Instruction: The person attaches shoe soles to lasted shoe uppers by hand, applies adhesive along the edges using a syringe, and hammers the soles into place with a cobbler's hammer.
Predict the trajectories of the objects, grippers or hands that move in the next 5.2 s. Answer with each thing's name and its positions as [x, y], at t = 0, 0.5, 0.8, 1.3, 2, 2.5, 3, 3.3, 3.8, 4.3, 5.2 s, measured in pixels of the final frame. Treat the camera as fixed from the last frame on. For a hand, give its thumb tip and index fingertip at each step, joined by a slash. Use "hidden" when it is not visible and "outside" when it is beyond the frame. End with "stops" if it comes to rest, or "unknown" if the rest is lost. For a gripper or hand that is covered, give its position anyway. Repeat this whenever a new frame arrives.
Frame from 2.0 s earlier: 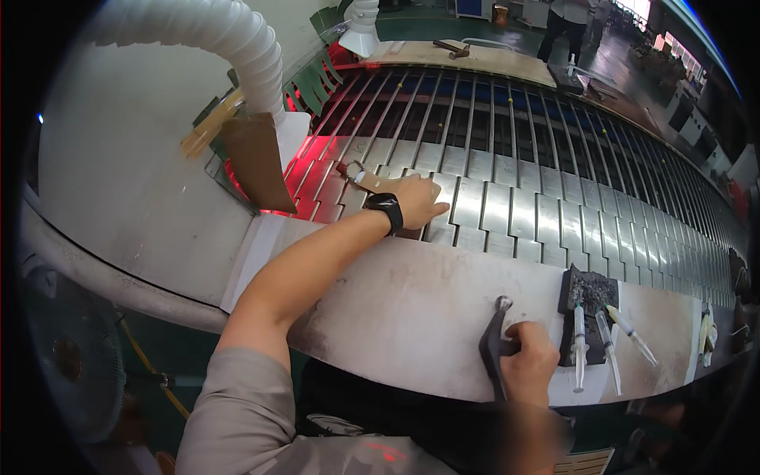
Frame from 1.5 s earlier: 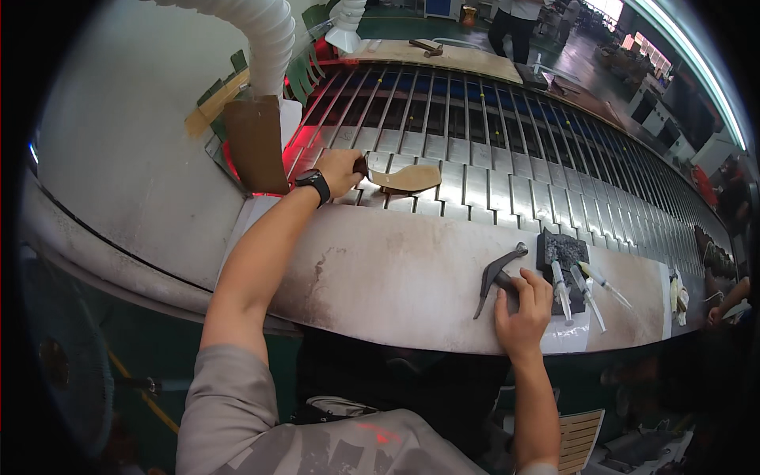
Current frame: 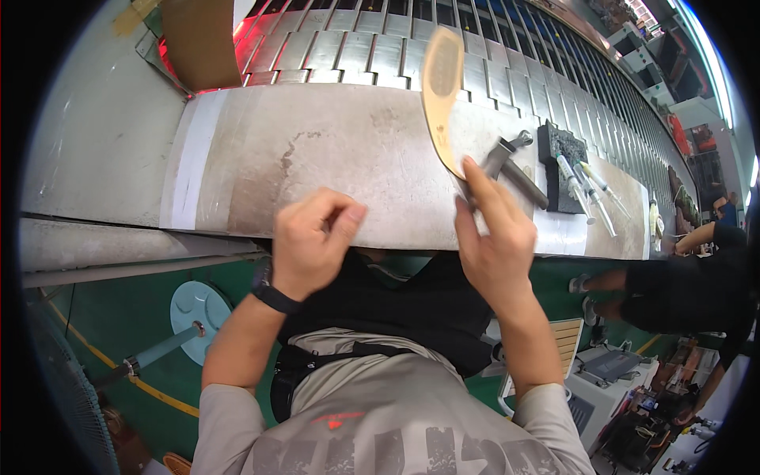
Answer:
tan shoe sole with silver high heel: [441, 119] [401, 136] [397, 120] [418, 118] [420, 154] [415, 168] [404, 140] [418, 119] [407, 116] [437, 221] [429, 262]
silver shoe upper on green last: hidden hidden hidden hidden hidden hidden outside outside [280, 156] [233, 132] [299, 197]
left hand: [355, 206]/[350, 215] [318, 195]/[308, 203] [319, 194]/[310, 203] [343, 93]/[331, 68] [251, 3]/[215, 12] [230, 6]/[216, 14] outside [297, 28]/[262, 17] [234, 214]/[220, 175] [200, 86]/[228, 48] [313, 163]/[336, 79]
right hand: [454, 209]/[461, 169] [445, 92]/[417, 117] [424, 106]/[416, 153] [411, 176]/[425, 151] [443, 193]/[445, 179] [430, 197]/[437, 188] [424, 193]/[429, 178] [426, 176]/[439, 156] [417, 132]/[422, 144] [500, 264]/[470, 245] [420, 284]/[394, 273]

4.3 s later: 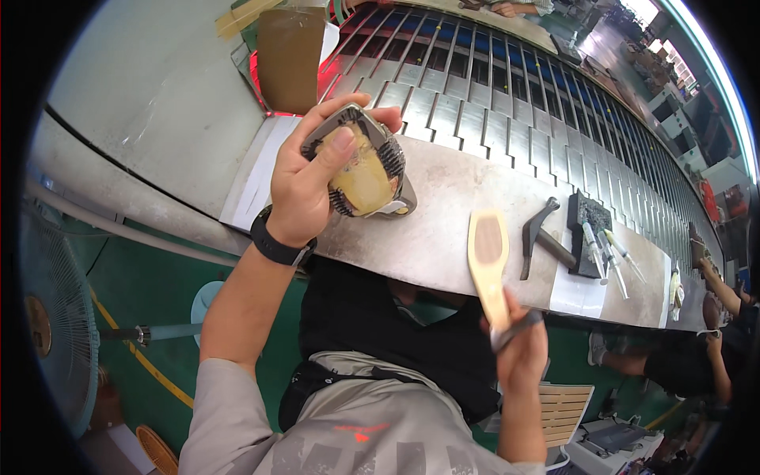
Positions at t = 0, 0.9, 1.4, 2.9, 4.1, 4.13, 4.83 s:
tan shoe sole with silver high heel: [489, 273] [487, 297] [489, 288] [440, 248] [459, 253] [461, 248] [480, 217]
silver shoe upper on green last: [366, 166] [422, 229] [418, 233] [395, 211] [413, 231] [414, 225] [432, 225]
left hand: [350, 122]/[370, 98] [438, 209]/[458, 155] [424, 194]/[442, 189] [449, 265]/[474, 164] [423, 152]/[486, 163] [421, 139]/[486, 156] [455, 150]/[498, 125]
right hand: [535, 315]/[512, 297] [479, 312]/[458, 303] [486, 300]/[464, 291] [440, 281]/[415, 280] [463, 281]/[438, 280] [465, 277]/[440, 275] [494, 237]/[480, 216]

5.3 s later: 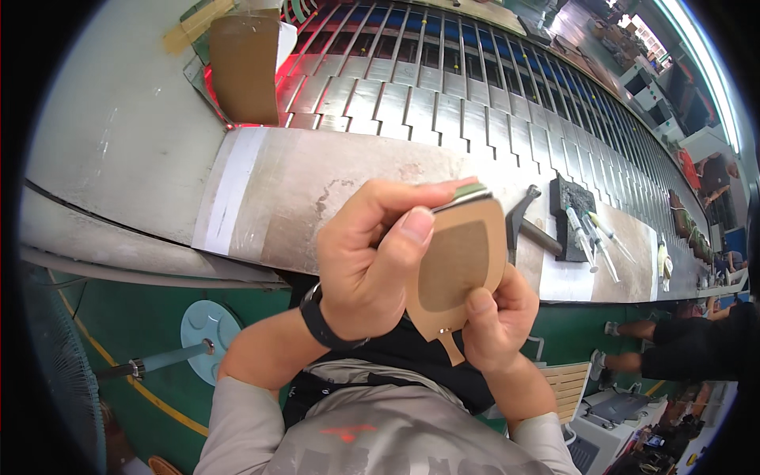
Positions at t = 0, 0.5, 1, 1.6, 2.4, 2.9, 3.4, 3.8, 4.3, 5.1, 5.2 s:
tan shoe sole with silver high heel: [455, 273] [374, 305] [374, 270] [461, 220] [467, 219] [449, 269] [451, 263] [443, 257] [447, 257] [472, 248] [474, 247]
silver shoe upper on green last: [457, 199] [394, 251] [398, 219] [415, 224] [451, 194] [422, 269] [425, 261] [426, 260] [428, 247] [438, 246] [439, 246]
left hand: [423, 218]/[445, 195] [356, 232]/[328, 219] [368, 164]/[371, 162] [478, 99]/[490, 99] [430, 111]/[464, 141] [432, 160]/[452, 196] [428, 169]/[457, 201] [423, 178]/[453, 205] [462, 177]/[461, 184] [488, 166]/[474, 179] [488, 167]/[475, 179]
right hand: [464, 294]/[456, 278] [392, 312]/[411, 310] [389, 278]/[412, 272] [477, 222]/[466, 230] [545, 180]/[536, 161] [459, 296]/[482, 260] [463, 258]/[478, 238] [450, 255]/[469, 235] [457, 224]/[474, 209] [468, 209]/[487, 207] [469, 206]/[484, 200]

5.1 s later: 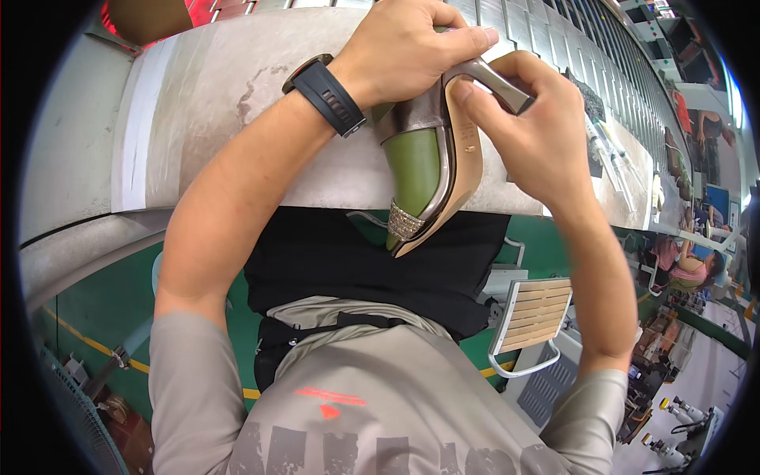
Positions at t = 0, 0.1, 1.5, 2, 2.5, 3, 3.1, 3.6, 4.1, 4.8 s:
tan shoe sole with silver high heel: [465, 145] [469, 145] [471, 156] [469, 134] [464, 141] [386, 161] [382, 161] [368, 169] [363, 183] [399, 136]
silver shoe upper on green last: [414, 142] [417, 142] [420, 146] [419, 146] [405, 122] [373, 124] [367, 123] [345, 128] [355, 115] [381, 105]
left hand: [492, 33]/[467, 51] [492, 35]/[468, 52] [502, 33]/[476, 50] [499, 34]/[472, 48] [424, 32]/[426, 19] [366, 206]/[347, 127] [362, 208]/[346, 129] [365, 204]/[348, 134] [372, 201]/[357, 137] [386, 176]/[361, 90]
right hand: [462, 88]/[487, 90] [465, 83]/[484, 79] [448, 112]/[456, 70] [449, 149]/[455, 98] [423, 69]/[424, 56] [391, 182]/[398, 92] [382, 184]/[387, 95] [370, 188]/[373, 118] [370, 175]/[392, 152] [396, 155]/[405, 69]

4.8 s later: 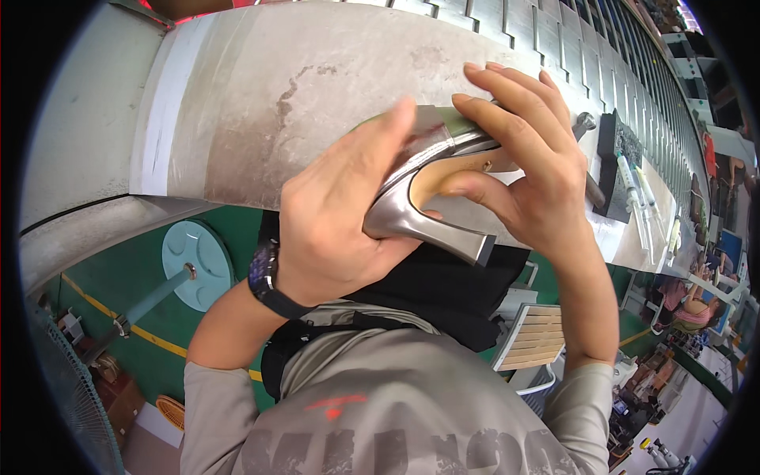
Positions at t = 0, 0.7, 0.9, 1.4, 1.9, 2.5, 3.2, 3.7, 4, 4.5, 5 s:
tan shoe sole with silver high heel: [449, 170] [442, 182] [433, 196] [449, 182] [468, 176] [466, 177] [496, 164] [495, 176] [497, 201] [496, 196] [500, 189]
silver shoe upper on green last: [435, 133] [440, 137] [442, 140] [447, 134] [461, 135] [458, 136] [466, 152] [476, 157] [486, 175] [488, 174] [490, 169]
cobbler's hammer: [582, 140] [582, 140] [582, 140] [582, 140] [582, 140] [582, 140] [614, 209] [611, 129] [564, 102] [620, 170] [611, 168]
left hand: [429, 206]/[418, 115] [425, 208]/[440, 143] [421, 209]/[440, 151] [444, 234]/[448, 152] [438, 182]/[432, 139] [426, 182]/[428, 130] [460, 184]/[506, 80] [457, 189]/[514, 82] [465, 205]/[525, 103] [461, 201]/[525, 100] unknown
right hand: [443, 188]/[465, 97] [449, 199]/[456, 124] [451, 196]/[459, 128] [461, 184]/[466, 116] [482, 171]/[492, 107] [509, 123]/[528, 72] [586, 197]/[579, 164] [578, 110]/[553, 94] [522, 74]/[505, 77] [590, 191]/[560, 158] [586, 178]/[561, 158]

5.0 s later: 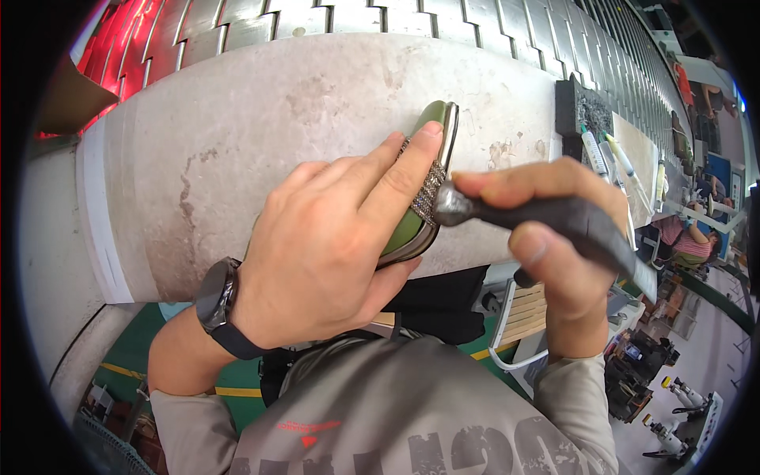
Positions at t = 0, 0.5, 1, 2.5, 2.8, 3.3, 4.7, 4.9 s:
tan shoe sole with silver high heel: [423, 243] [427, 234] [417, 246] [432, 174] [495, 305] [496, 383] [331, 196] [333, 183]
silver shoe upper on green last: [408, 222] [409, 216] [397, 207] [396, 176] [436, 306] [340, 332] [274, 200] [278, 196]
cobbler's hammer: [558, 218] [431, 350] [422, 352] [527, 108] [548, 178] [610, 444] [468, 346] [461, 342]
right hand: [520, 241]/[496, 190] [388, 329]/[415, 296] [378, 335]/[397, 306] [495, 84]/[475, 81] [536, 158]/[511, 133] outside/[595, 422] [413, 364]/[410, 315] [416, 364]/[418, 311]

